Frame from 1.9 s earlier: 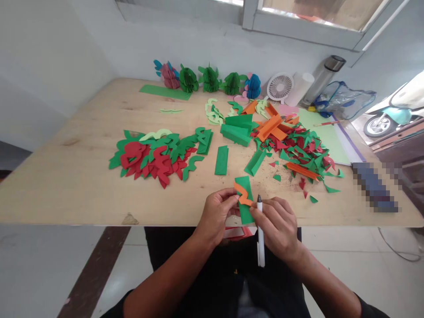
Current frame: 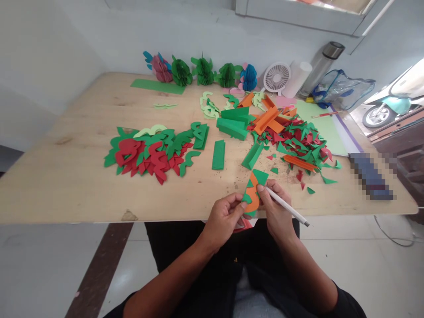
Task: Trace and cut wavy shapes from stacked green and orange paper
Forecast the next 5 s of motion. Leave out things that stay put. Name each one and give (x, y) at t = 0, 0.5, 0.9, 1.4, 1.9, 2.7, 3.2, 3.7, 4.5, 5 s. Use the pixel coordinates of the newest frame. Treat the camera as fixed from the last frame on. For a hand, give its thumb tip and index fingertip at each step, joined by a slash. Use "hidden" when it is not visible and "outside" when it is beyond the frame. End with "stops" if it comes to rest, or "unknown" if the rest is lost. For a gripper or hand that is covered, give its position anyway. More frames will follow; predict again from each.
orange wavy paper template: (253, 194) (246, 203) (244, 204) (243, 204) (242, 204) stops
folded green paper: (254, 193) (247, 202) (245, 202) (244, 202) (244, 204) (242, 206) stops
white pen: (286, 205) (280, 209) (279, 209) (281, 208) (279, 209) (279, 207) (278, 207) (278, 210) (278, 212) (276, 216)
left hand: (252, 201)/(252, 204) (242, 188)/(244, 187) (243, 189)/(244, 187) (242, 189)/(245, 185) (240, 189)/(245, 182) (240, 188)/(242, 186) (238, 188)/(240, 190) (239, 189)/(241, 191) stops
right hand: (258, 186)/(261, 193) (249, 194)/(252, 200) (248, 196)/(254, 205) (252, 190)/(255, 203) (251, 191)/(255, 205) (249, 192)/(254, 206) (248, 193)/(252, 204) (247, 194)/(253, 206) (248, 194)/(252, 205) (248, 195)/(249, 204)

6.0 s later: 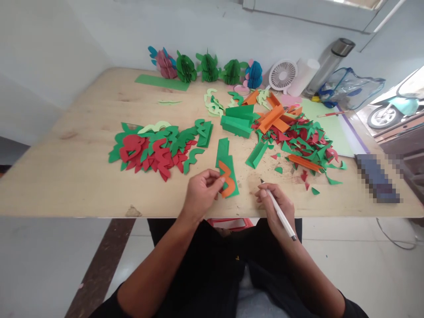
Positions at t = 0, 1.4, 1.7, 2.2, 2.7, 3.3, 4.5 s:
orange wavy paper template: (227, 179) (232, 170) stops
folded green paper: (229, 177) (234, 168) stops
white pen: (279, 210) (248, 202) (244, 197) (244, 198) (245, 197) stops
left hand: (226, 178)/(221, 181) (228, 171)/(227, 171) (228, 169)/(228, 169) (222, 172)/(225, 172) (224, 169)/(225, 170) (226, 167)/(226, 169) (227, 166)/(226, 168)
right hand: (261, 193)/(258, 191) (241, 191)/(232, 182) (236, 189)/(228, 182) (236, 189)/(230, 183) (236, 188)/(229, 181) stops

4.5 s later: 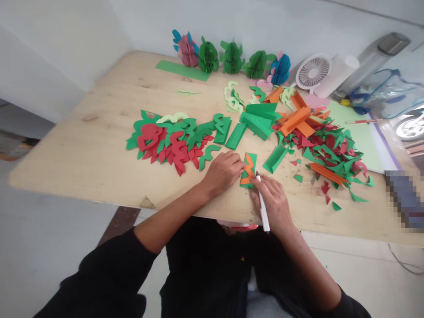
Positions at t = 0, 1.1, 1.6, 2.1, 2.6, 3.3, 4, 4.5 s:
white pen: (262, 202) (261, 203) (261, 203) (261, 203) (261, 201) (258, 195) (258, 191) (257, 191)
left hand: (244, 168)/(242, 169) (232, 194)/(241, 185) stops
right hand: (254, 192)/(248, 182) (254, 191)/(248, 183) (253, 191)/(247, 183) (253, 191)/(248, 182) (254, 190)/(248, 179) (251, 186)/(246, 174) (250, 181)/(248, 172) (250, 180)/(247, 171)

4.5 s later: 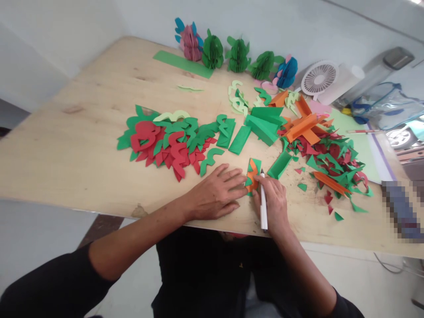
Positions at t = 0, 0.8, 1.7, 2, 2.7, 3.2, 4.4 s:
left hand: (238, 205)/(247, 193) (238, 204)/(247, 193) (237, 205)/(248, 193) (237, 206)/(249, 192) (236, 204)/(244, 191) (235, 206)/(245, 194) (247, 188)/(252, 178)

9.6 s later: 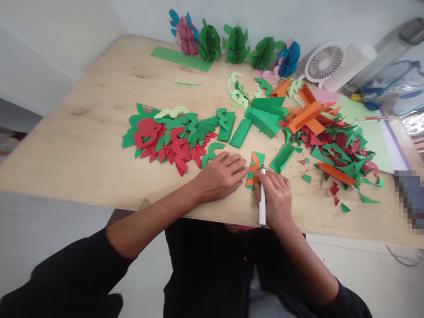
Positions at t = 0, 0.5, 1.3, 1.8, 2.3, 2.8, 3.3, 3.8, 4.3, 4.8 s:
white pen: (262, 196) (262, 196) (262, 196) (260, 195) (259, 196) (259, 196) (259, 197) (295, 178) (279, 170) (275, 171)
right hand: (257, 182)/(253, 176) (257, 182)/(252, 176) (257, 182)/(253, 176) (254, 181)/(252, 176) (255, 181)/(252, 176) (256, 182)/(251, 176) (255, 182)/(251, 176) (279, 158)/(264, 157) (262, 158)/(261, 154) (261, 159)/(259, 155)

